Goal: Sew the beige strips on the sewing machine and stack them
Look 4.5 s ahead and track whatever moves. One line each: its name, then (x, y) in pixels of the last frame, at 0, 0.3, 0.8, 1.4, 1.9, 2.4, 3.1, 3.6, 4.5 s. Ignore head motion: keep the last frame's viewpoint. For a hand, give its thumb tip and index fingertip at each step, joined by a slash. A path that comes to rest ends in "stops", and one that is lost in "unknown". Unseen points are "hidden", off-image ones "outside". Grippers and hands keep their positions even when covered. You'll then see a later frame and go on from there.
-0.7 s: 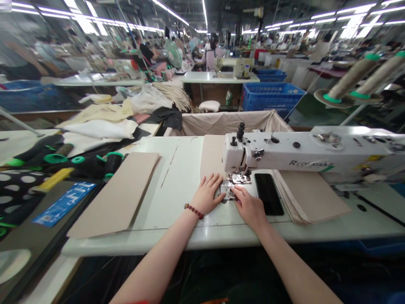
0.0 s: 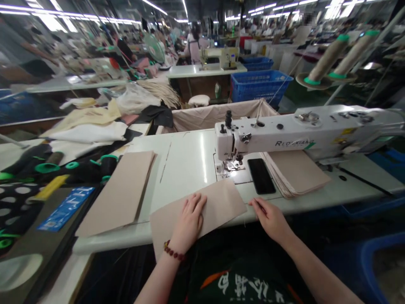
beige strip: (197, 213) (205, 212) (206, 211) (205, 214) (123, 186) (120, 189) stops
beige strip: (297, 171) (297, 171) (297, 171) (297, 171) (297, 171) (299, 169) (208, 230) (213, 214) (216, 215)
small dark thread snips: (258, 208) (275, 217) (258, 220) (255, 223) (283, 212) (320, 197) (227, 184) stops
left hand: (197, 214)/(205, 199) (241, 222)/(243, 203) (251, 216)/(251, 218) (205, 209)/(198, 193) (101, 181)/(98, 187) (134, 174)/(124, 168) (205, 213)/(197, 194) (221, 203)/(220, 181) (219, 196)/(220, 180)
right hand: (255, 205)/(250, 205) (269, 216)/(271, 220) (258, 224)/(260, 228) (252, 224)/(250, 208) unknown

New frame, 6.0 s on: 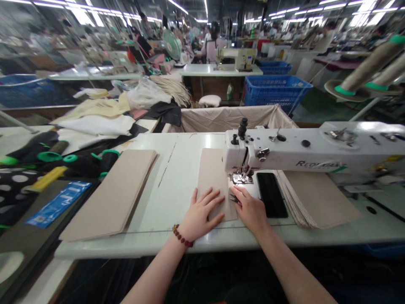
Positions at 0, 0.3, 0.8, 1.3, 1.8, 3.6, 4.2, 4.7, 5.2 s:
beige strip: (216, 182) (216, 175) (215, 164) (215, 156) hidden (203, 225) (206, 224) (209, 226) (210, 227)
small dark thread snips: (235, 199) (236, 200) (235, 198) (236, 199) (236, 199) (235, 224) (293, 258) (272, 254) (267, 251)
left hand: (222, 215)/(226, 197) (223, 216)/(227, 197) (224, 206)/(226, 187) (226, 196)/(226, 177) unknown
right hand: (238, 201)/(232, 188) (238, 201)/(232, 188) (238, 201)/(232, 187) (238, 201)/(232, 187) (237, 201)/(232, 188) (233, 223)/(225, 216) (286, 254)/(287, 258) (272, 259)/(274, 262) (269, 255)/(271, 264)

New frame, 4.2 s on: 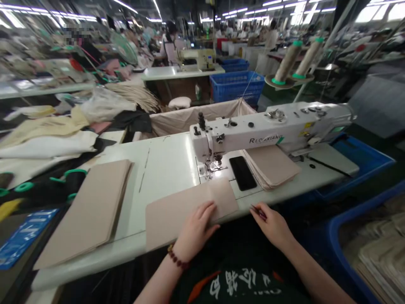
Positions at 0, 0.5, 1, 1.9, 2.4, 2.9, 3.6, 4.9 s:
beige strip: (190, 210) (193, 212) (194, 211) (107, 201) (93, 208) stops
beige strip: (273, 164) (273, 164) (273, 164) (273, 164) (273, 164) (233, 200) (202, 230) (203, 216)
small dark thread snips: (259, 213) (247, 217) (243, 215) hidden hidden (230, 259) (214, 183) (213, 184)
left hand: (216, 224)/(217, 207) (233, 215)/(234, 218) (238, 220)/(237, 222) (81, 200)/(80, 206) (71, 205)/(63, 211) (186, 204)/(188, 185) (202, 201)/(205, 187) (201, 190)/(204, 179)
right hand: (254, 212)/(256, 215) (247, 220)/(249, 222) (244, 218)/(247, 224) unknown

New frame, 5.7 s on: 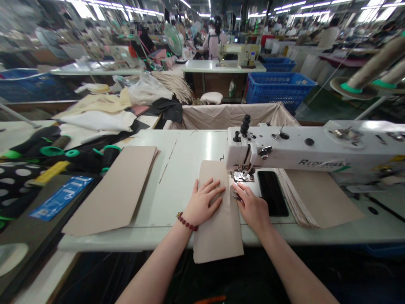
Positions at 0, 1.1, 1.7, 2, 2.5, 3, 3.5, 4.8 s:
beige strip: (217, 208) (217, 178) (216, 166) (215, 159) (216, 153) (215, 153) (214, 153) (207, 228)
small dark thread snips: (237, 197) (238, 197) (238, 198) (238, 197) (238, 197) (238, 196) (238, 198) (281, 260)
left hand: (221, 199)/(226, 189) (221, 199)/(226, 189) (223, 201)/(228, 189) (225, 197)/(228, 182) (226, 191)/(227, 175) (225, 191)/(227, 175) (226, 192)/(225, 175) (257, 248)/(259, 241)
right hand: (241, 200)/(234, 185) (241, 200)/(234, 185) (241, 200)/(234, 186) (241, 199)/(234, 186) (241, 199)/(234, 186) (241, 199)/(234, 186) (240, 199)/(234, 187) (276, 260)/(276, 259)

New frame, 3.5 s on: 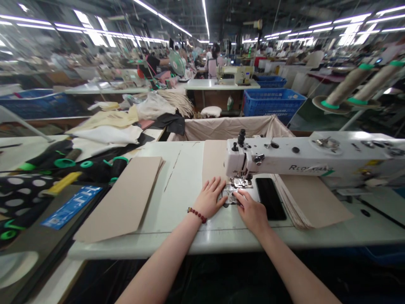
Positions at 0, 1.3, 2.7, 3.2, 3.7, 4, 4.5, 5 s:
beige strip: (215, 162) (210, 231) (204, 240) (132, 195) (123, 196) stops
beige strip: (315, 199) (315, 199) (315, 199) (315, 199) (280, 214) (224, 259) (217, 251) (221, 241)
small dark thread snips: (239, 203) (281, 261) (285, 252) (285, 269) (283, 294) (219, 280) (236, 201) (237, 201)
left hand: (227, 198)/(226, 182) (258, 250)/(259, 243) (195, 224)/(190, 230) (122, 182)/(116, 185) (159, 199)/(152, 180) (230, 252)/(238, 226) (220, 219)/(224, 199) (224, 213)/(228, 195)
right hand: (241, 204)/(235, 192) (276, 261)/(277, 261) (280, 251)/(275, 234) unknown

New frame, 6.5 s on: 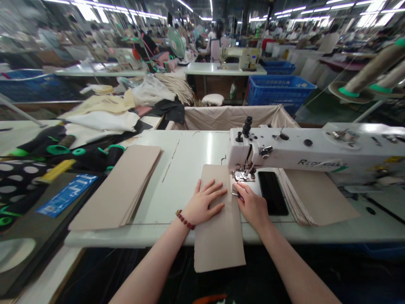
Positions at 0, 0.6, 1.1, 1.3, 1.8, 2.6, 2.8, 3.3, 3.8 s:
beige strip: (218, 215) (219, 196) (219, 182) (219, 177) (218, 167) (217, 155) (217, 155) (217, 154) hidden

